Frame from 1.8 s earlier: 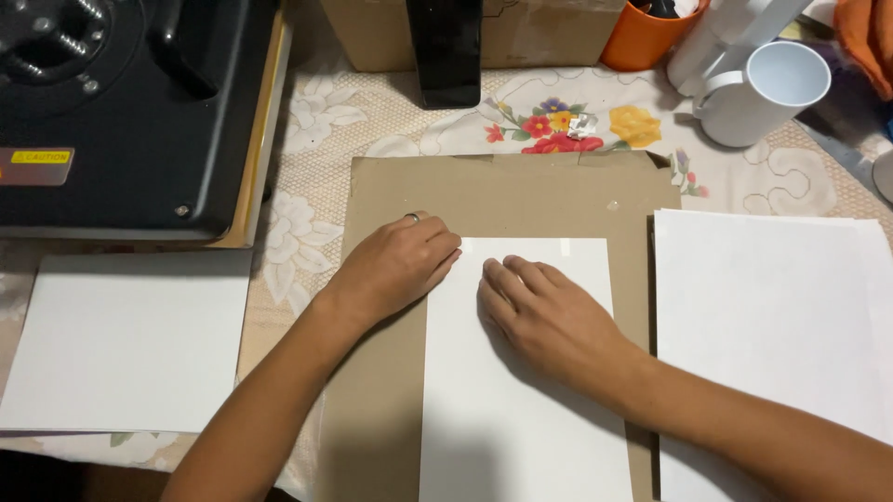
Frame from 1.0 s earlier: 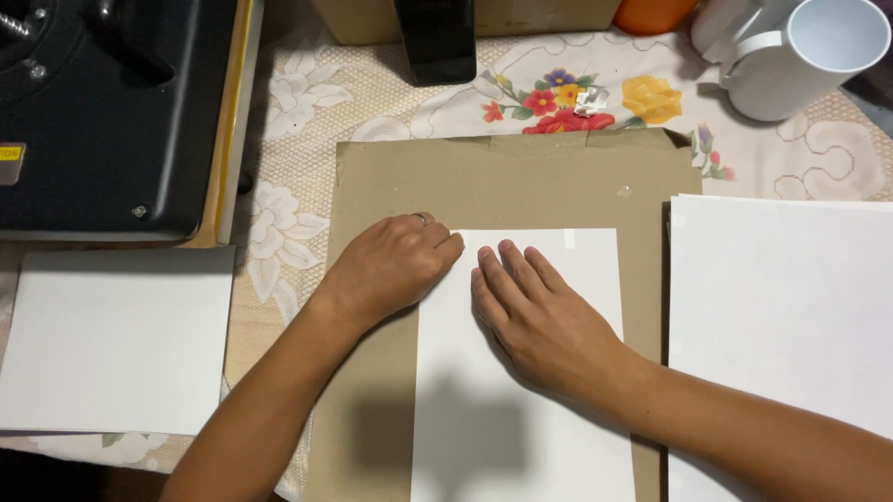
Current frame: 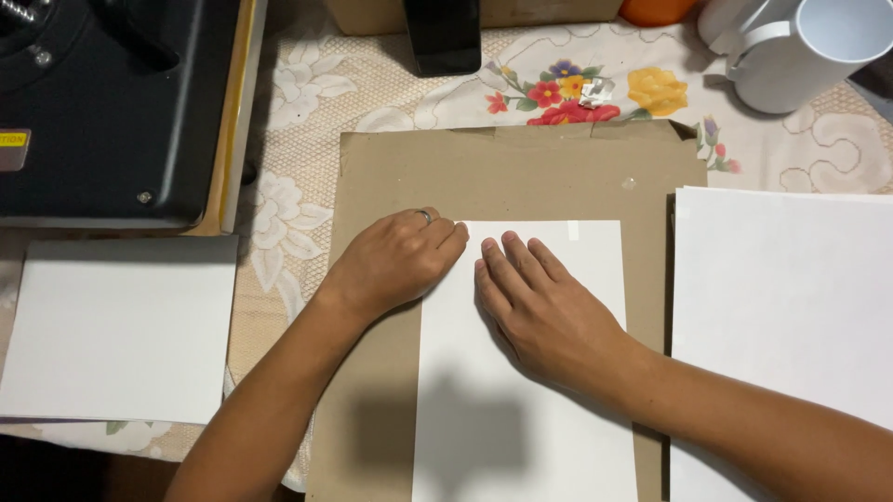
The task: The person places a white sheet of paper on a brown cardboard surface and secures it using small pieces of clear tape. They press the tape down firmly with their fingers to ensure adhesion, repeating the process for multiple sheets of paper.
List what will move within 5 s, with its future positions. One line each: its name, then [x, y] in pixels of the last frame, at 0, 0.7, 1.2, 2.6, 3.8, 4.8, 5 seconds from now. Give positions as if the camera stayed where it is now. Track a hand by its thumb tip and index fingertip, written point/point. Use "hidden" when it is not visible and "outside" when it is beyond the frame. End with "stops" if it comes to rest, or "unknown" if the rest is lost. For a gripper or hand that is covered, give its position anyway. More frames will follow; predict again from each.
left hand: [435, 219]/[436, 255] [436, 223]/[437, 254] [432, 228]/[435, 253] [438, 239]/[444, 258] [446, 237]/[443, 260] [447, 238]/[449, 261] [440, 226]/[440, 249]

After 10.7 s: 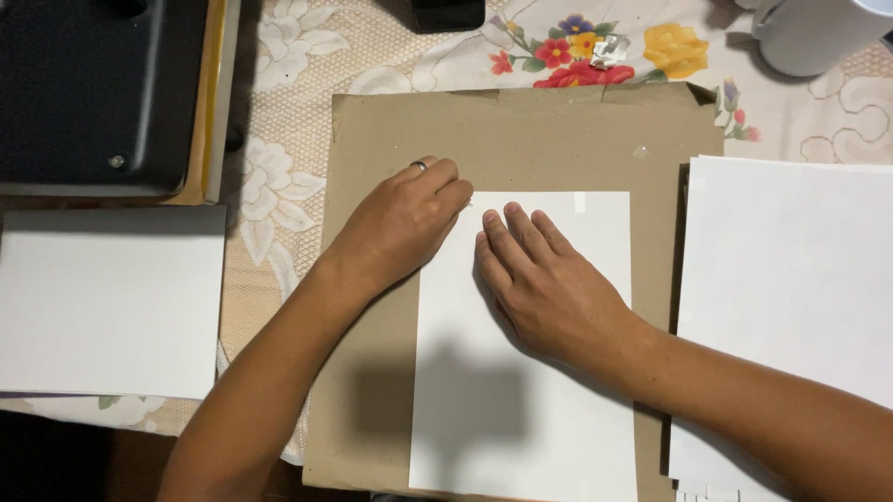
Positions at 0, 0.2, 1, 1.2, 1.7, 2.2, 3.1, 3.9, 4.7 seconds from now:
left hand: [456, 194]/[450, 208] [446, 205]/[445, 219] [466, 194]/[461, 201] [466, 192]/[461, 199] [464, 191]/[459, 195] [462, 189]/[461, 192] [450, 171]/[449, 177] [461, 187]/[458, 195] [461, 179]/[458, 184]

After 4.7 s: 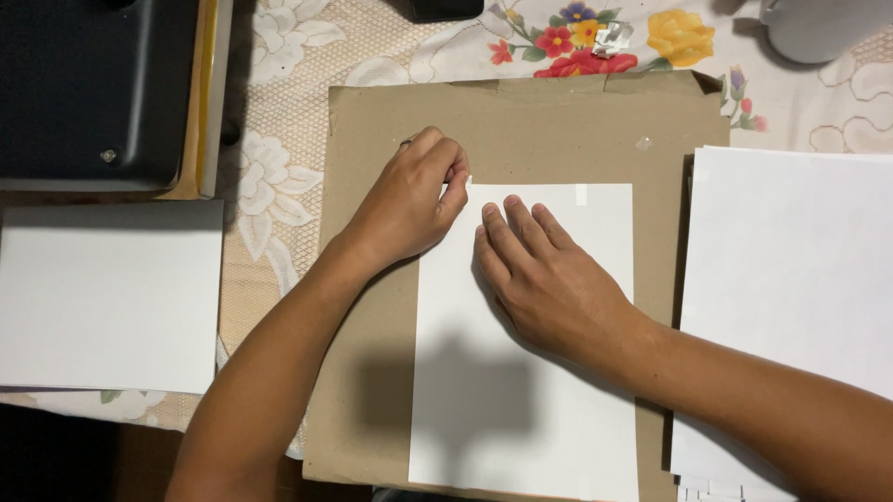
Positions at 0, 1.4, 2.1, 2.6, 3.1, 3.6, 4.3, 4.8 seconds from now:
left hand: [460, 172]/[457, 178] [458, 166]/[454, 175] [443, 138]/[443, 146] [554, 195]/[545, 208] [535, 193]/[560, 200] [547, 197]/[568, 205] [538, 185]/[565, 195] [576, 203]/[580, 221]
right hand: [490, 278]/[481, 232] [514, 221]/[526, 157] [568, 229]/[564, 159] [597, 283]/[586, 250] stops

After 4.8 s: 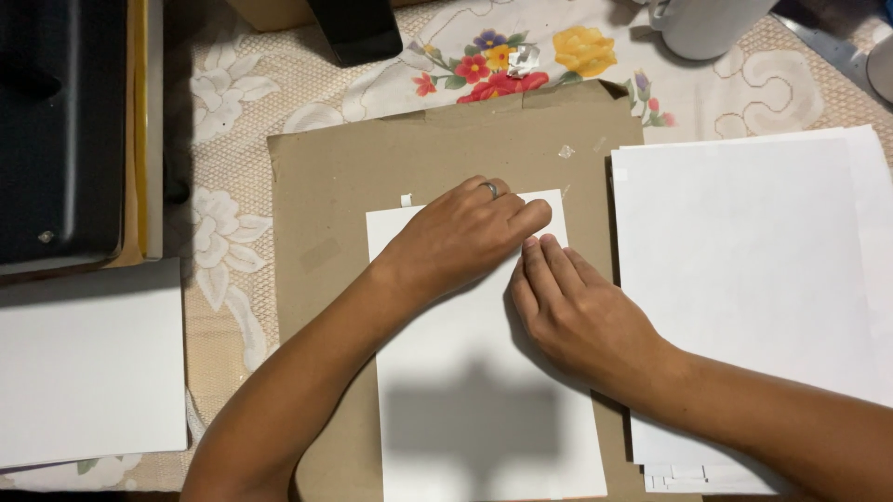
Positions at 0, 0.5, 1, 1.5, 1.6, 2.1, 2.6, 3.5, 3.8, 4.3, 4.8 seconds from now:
left hand: [509, 215]/[514, 232] [508, 205]/[517, 203] [501, 208]/[498, 226] [511, 207]/[505, 210] [515, 209]/[508, 210] [505, 200]/[505, 203] [502, 195]/[500, 199] [513, 191]/[503, 198] [511, 188]/[503, 196] [509, 182]/[506, 188] [509, 178]/[505, 185]

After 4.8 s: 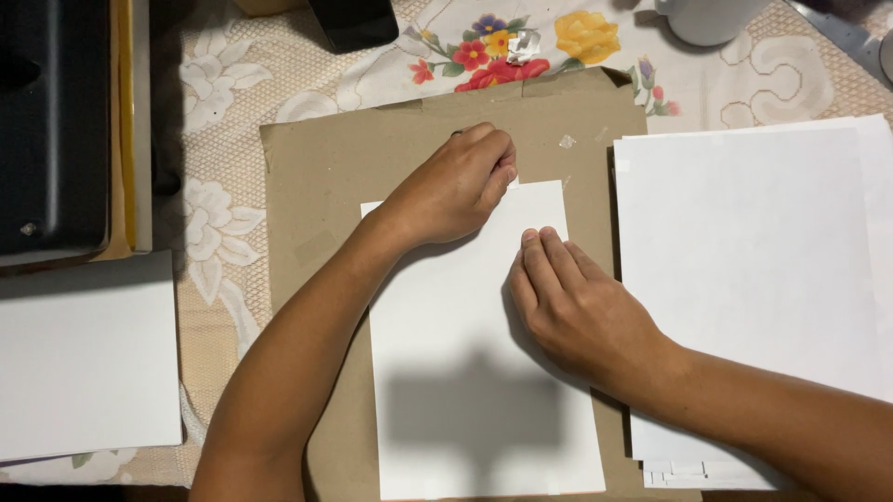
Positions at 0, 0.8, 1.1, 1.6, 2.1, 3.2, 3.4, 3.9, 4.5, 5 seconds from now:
white paper sheet: [480, 335] [481, 339] [480, 336] [477, 344] [461, 361] [513, 323] stops
small piece of tape: hidden hidden hidden hidden [301, 45] hidden hidden hidden [550, 168] [550, 168]
small piece of tape: [513, 180] [513, 174] [513, 174] [517, 166] hidden [439, 166] [443, 167] [443, 189] stops
left hand: [507, 170]/[504, 177] [500, 126]/[492, 143] [474, 234]/[458, 191] [458, 244]/[457, 189] unknown
right hand: [538, 278]/[526, 250] [544, 275]/[528, 254] [540, 272]/[541, 240] [565, 216]/[557, 144] [465, 33]/[572, 33] [446, 165]/[427, 131] [456, 172]/[432, 135] [459, 190]/[431, 145] [472, 222]/[458, 218] [471, 229]/[457, 218]

